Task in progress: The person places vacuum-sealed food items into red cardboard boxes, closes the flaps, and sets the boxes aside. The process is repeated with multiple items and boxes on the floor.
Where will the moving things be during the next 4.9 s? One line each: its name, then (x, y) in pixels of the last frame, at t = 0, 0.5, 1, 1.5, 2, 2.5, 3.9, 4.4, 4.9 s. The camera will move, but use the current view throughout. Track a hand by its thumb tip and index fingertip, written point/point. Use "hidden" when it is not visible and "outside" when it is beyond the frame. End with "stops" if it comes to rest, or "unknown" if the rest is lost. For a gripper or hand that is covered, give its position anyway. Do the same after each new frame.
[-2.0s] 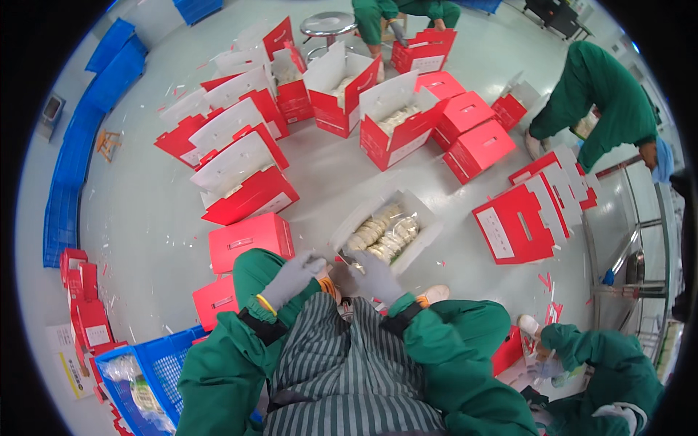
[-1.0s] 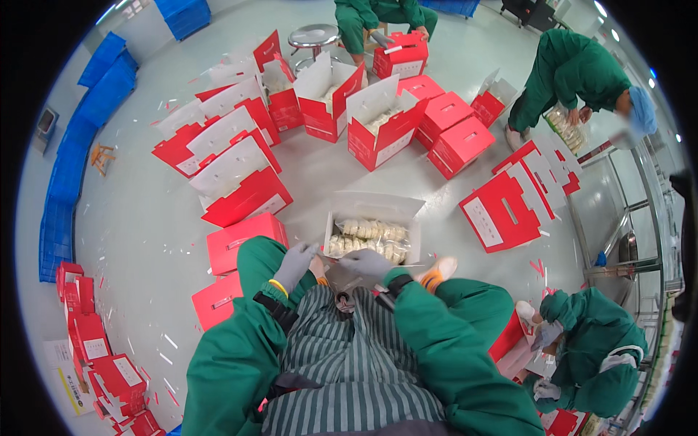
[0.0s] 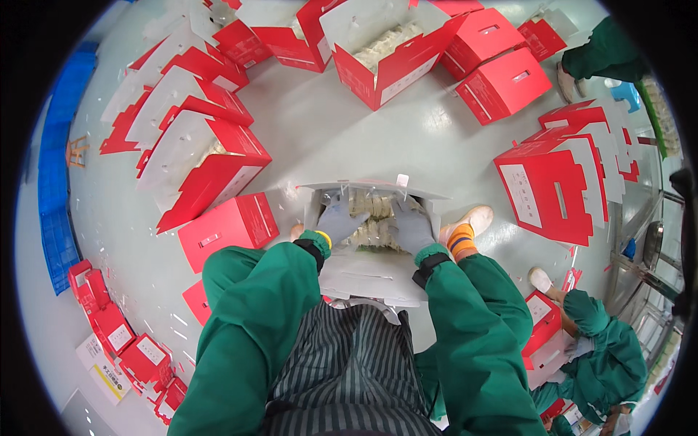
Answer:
red cardboard gift box: (369, 238) (372, 240) (368, 236) (372, 236) (370, 237) (368, 236) (369, 222) stops
left hand: (366, 214)/(344, 188) (339, 213)/(335, 204) (314, 221)/(313, 220) (344, 254)/(346, 219) (337, 238)/(333, 215) (331, 217)/(336, 223) (338, 222)/(320, 215) (340, 213)/(312, 218) (337, 215)/(316, 219)
right hand: (392, 229)/(397, 202) (430, 221)/(427, 209) (417, 233)/(429, 218) (419, 233)/(427, 219) (409, 228)/(404, 220) (428, 258)/(417, 240) (348, 201)/(350, 190) (362, 198)/(363, 186) (411, 195)/(415, 181)

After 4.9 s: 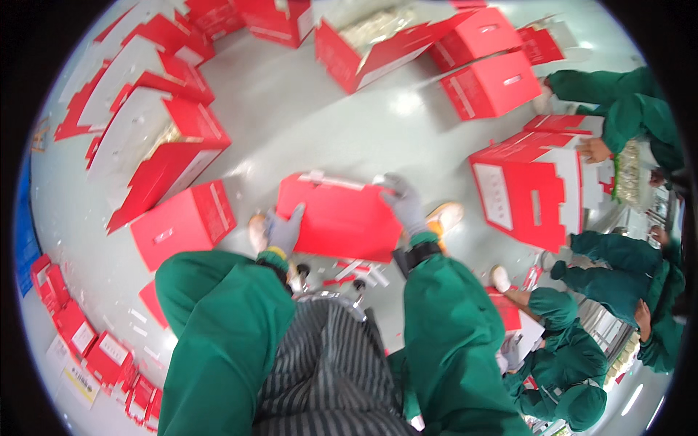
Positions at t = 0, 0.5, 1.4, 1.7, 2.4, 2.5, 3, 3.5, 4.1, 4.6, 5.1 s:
right hand: (383, 191)/(387, 175) (357, 208)/(369, 192) (382, 203)/(387, 197) (382, 206)/(385, 201) (325, 174)/(325, 167) (318, 182)/(318, 176) (317, 180)/(321, 179) (319, 193)/(321, 177) (325, 184)/(327, 176) (323, 191)/(320, 181) (399, 184)/(397, 181)

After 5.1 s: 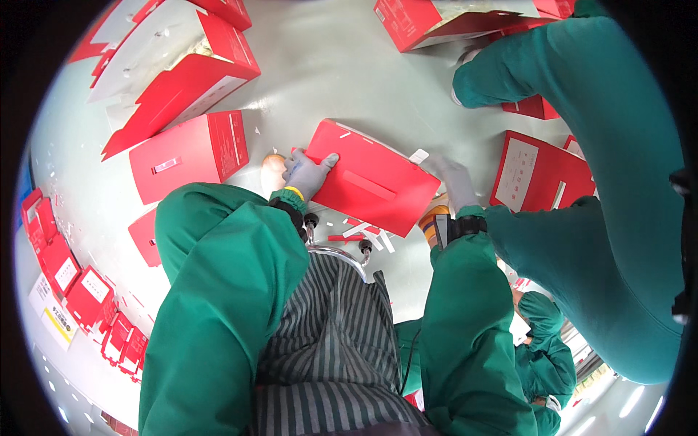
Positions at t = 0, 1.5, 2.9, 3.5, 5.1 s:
left hand: (336, 156)/(299, 152) (336, 156)/(297, 154) (334, 156)/(295, 153) (334, 157)/(294, 153) (290, 152)/(287, 152)
right hand: (437, 154)/(433, 150) (440, 156)/(442, 151) (412, 169)/(415, 157) (415, 163)/(414, 160) (354, 169)/(356, 169)

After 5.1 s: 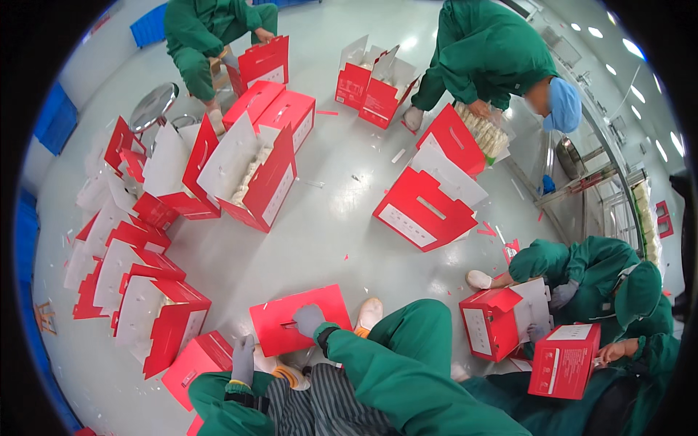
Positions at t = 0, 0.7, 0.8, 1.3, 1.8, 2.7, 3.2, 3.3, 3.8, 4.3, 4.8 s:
red cardboard gift box: (300, 319) (396, 253) (417, 264) (458, 394) hidden hidden hidden hidden hidden hidden hidden
red cardboard gift box: (253, 178) (253, 178) (253, 178) (253, 178) (253, 178) (278, 261) (309, 348) stops
clear sealed bag of dumplings: (251, 177) (251, 177) (251, 177) (251, 177) (251, 177) (276, 266) (302, 338) (302, 338) (305, 340) stops
left hand: (249, 335)/(251, 337) (233, 362)/(237, 354) (233, 363)/(238, 356) (252, 343)/(257, 340) (273, 342)/(278, 342) (242, 346)/(249, 344) (269, 344)/(274, 339) (264, 339)/(270, 336) (260, 325)/(276, 320) (264, 326)/(276, 319) (257, 324)/(273, 316)
right hand: (296, 321)/(298, 320) (406, 257)/(412, 266) (425, 269)/(427, 278) (462, 385)/(464, 387) (422, 249)/(424, 221) (273, 305)/(275, 305) (316, 337)/(313, 319) (319, 336)/(318, 313) (323, 329)/(316, 304) (330, 335)/(322, 311) (328, 336)/(322, 318)

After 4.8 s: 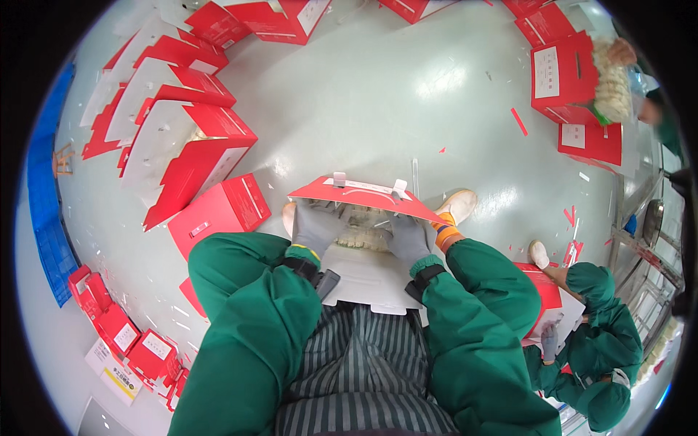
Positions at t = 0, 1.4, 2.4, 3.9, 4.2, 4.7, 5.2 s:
red cardboard gift box: (364, 238) (362, 235) (359, 236) (364, 217) stops
left hand: (309, 187)/(332, 183) (336, 259)/(331, 233) (327, 212)/(328, 216) (311, 202)/(307, 212) (313, 199)/(308, 211) (314, 197)/(309, 209) (328, 195)/(326, 190)
right hand: (385, 231)/(389, 208) (406, 249)/(410, 244) (409, 253)/(400, 239) (343, 203)/(348, 190) (343, 198)/(346, 191) stops

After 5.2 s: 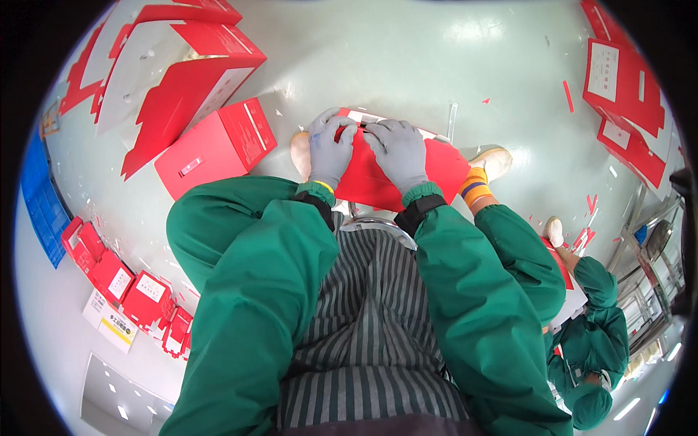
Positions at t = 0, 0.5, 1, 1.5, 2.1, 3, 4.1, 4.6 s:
left hand: (353, 130)/(350, 123) (357, 134)/(335, 110) (361, 135)/(334, 108) (361, 135)/(333, 110) (361, 135)/(334, 110) (361, 133)/(320, 111) (365, 137)/(326, 111) (364, 142)/(329, 114)
right hand: (368, 137)/(370, 129) (417, 151)/(427, 130) (420, 153)/(430, 130) (420, 158)/(426, 145) (429, 155)/(429, 148) (395, 194)/(405, 174) (390, 115)/(391, 110) (373, 127)/(381, 121)

